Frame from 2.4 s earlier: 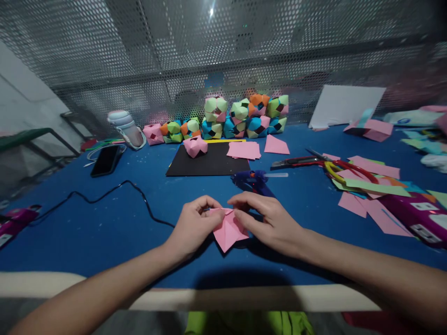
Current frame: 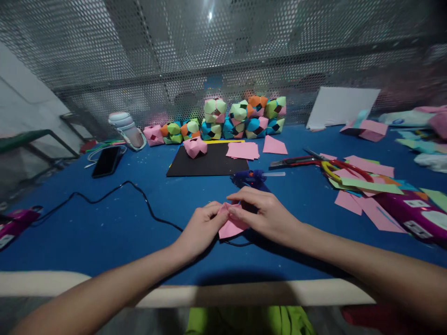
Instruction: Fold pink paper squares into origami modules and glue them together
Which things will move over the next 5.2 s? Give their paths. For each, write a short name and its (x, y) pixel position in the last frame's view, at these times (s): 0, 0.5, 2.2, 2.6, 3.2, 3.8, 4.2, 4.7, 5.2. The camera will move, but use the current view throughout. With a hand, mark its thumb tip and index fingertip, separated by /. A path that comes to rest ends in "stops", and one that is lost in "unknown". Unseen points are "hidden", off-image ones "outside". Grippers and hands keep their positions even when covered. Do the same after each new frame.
folded pink origami module: (231, 224) (233, 222) (216, 200) (212, 199) (212, 204) stops
blue hot glue gun: (250, 179) (250, 179) (252, 179) (249, 177) (242, 204) stops
left hand: (231, 208)/(233, 226) (229, 206)/(237, 217) (217, 192)/(216, 193) (215, 193)/(213, 194) (214, 194)/(214, 200) stops
right hand: (230, 208)/(226, 206) (233, 205)/(227, 212) (258, 188)/(263, 189) (245, 183)/(247, 193) (240, 210)/(239, 209) (244, 211)/(242, 209) (245, 213)/(243, 211) stops

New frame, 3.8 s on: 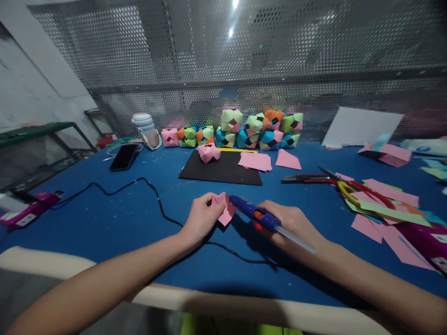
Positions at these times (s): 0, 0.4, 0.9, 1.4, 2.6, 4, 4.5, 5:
folded pink origami module: (225, 210) (226, 212) (226, 211) (226, 211) (223, 204) (239, 228) (241, 231) (240, 241)
blue hot glue gun: (256, 214) (255, 215) (256, 215) (258, 214) (263, 190) stops
left hand: (228, 202)/(225, 209) (229, 201)/(225, 209) (229, 203)/(225, 209) (230, 202)/(225, 209) (225, 201)/(222, 200) (237, 211)/(238, 214) (239, 214)/(238, 217) (238, 224)/(239, 229)
right hand: (257, 221)/(254, 218) (258, 222)/(255, 221) (258, 222)/(256, 220) (258, 219)/(258, 221) (261, 198)/(269, 204) (247, 214)/(241, 215) (251, 223)/(240, 224) (246, 222)/(246, 231)

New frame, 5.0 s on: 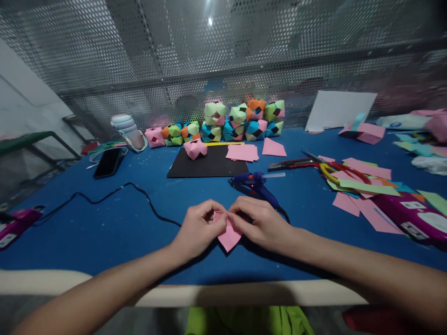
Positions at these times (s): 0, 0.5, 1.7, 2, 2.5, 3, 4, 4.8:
folded pink origami module: (228, 234) (227, 238) (232, 222) (231, 231) (234, 234) (215, 197) (185, 192) (126, 204)
blue hot glue gun: (251, 182) (251, 182) (251, 182) (251, 182) (251, 182) (251, 182) (228, 182) (155, 175)
left hand: (225, 217)/(226, 221) (223, 221)/(222, 225) (229, 212)/(228, 208) (231, 213)/(235, 220) (234, 214)/(235, 221) (213, 196)/(212, 188) (185, 194)/(189, 186) (131, 201)/(127, 196)
right hand: (231, 215)/(232, 223) (231, 219)/(229, 227) (237, 208)/(242, 221) (236, 213)/(242, 227) (237, 215)/(239, 227) (423, 128)/(355, 135) (234, 196)/(239, 199) (151, 186)/(162, 182)

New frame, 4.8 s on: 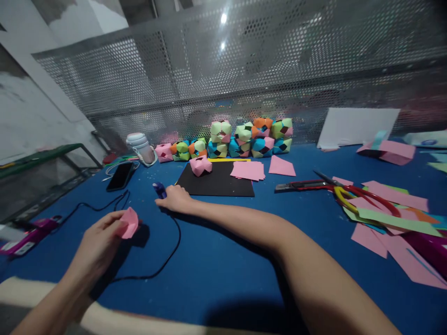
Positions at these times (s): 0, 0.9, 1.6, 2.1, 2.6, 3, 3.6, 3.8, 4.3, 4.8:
folded pink origami module: (129, 222) (126, 242) (209, 185) (208, 183) (212, 181) (207, 184) (206, 187) (208, 192) (205, 195) (205, 195)
blue hot glue gun: (160, 191) (154, 183) stops
pink paper square: hidden hidden (249, 168) (247, 168) (242, 162) (229, 176) (239, 210) (240, 212) (242, 218) (251, 228)
left hand: (133, 219)/(130, 213) (128, 236)/(130, 230) (203, 185)/(207, 179) (205, 183)/(201, 178) (207, 178)/(207, 173) (206, 175)/(208, 174) (196, 172)/(200, 172) (204, 180)/(208, 179) (232, 210)/(231, 200) (239, 219)/(241, 210)
right hand: (155, 203)/(166, 198) (177, 194)/(182, 195) (255, 179)/(253, 180) (254, 173)/(254, 176) (253, 162)/(252, 169) (244, 161)/(248, 169) (252, 195)/(260, 202) (257, 200)/(261, 207) (259, 199)/(260, 207) (260, 196)/(265, 208)

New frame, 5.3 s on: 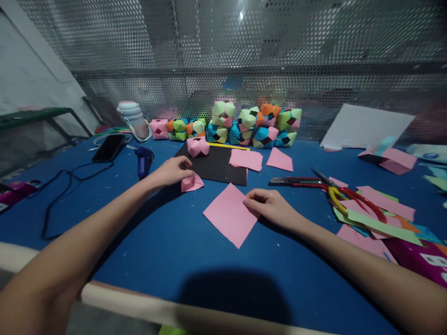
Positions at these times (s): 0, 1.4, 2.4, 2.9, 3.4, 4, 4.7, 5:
folded pink origami module: (191, 182) (191, 165) stops
left hand: (194, 171)/(193, 168) (216, 206)/(222, 206) (215, 202)/(218, 207) (214, 200)/(217, 206) (214, 200)/(217, 205) (213, 201)/(217, 205) (215, 201)/(219, 204) (223, 204)/(222, 208)
right hand: (244, 200)/(246, 206) (249, 205)/(244, 205) (245, 223)/(235, 218) (246, 227)/(235, 223) (245, 232)/(234, 226) (246, 236)/(233, 229) stops

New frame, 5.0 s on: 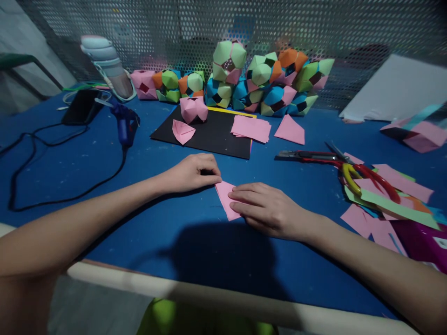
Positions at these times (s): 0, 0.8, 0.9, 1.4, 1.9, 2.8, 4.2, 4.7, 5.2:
pink paper square: (227, 199) (227, 199) (227, 199) (226, 198) (232, 207) (239, 202) (242, 177) (252, 180) (243, 178)
left hand: (221, 179)/(219, 183) (220, 180)/(219, 183) (220, 180)/(219, 183) (216, 176)/(218, 180) (228, 199)/(243, 192) (227, 204)/(239, 194) (225, 178)/(223, 183) (236, 184)/(234, 186) (229, 170)/(225, 176)
right hand: (244, 216)/(230, 209) (245, 216)/(231, 210) (245, 216)/(231, 210) (246, 220)/(230, 211) (241, 234)/(231, 213) (235, 234)/(244, 194) (264, 183)/(271, 147) (258, 181)/(250, 161) (261, 179)/(253, 179)

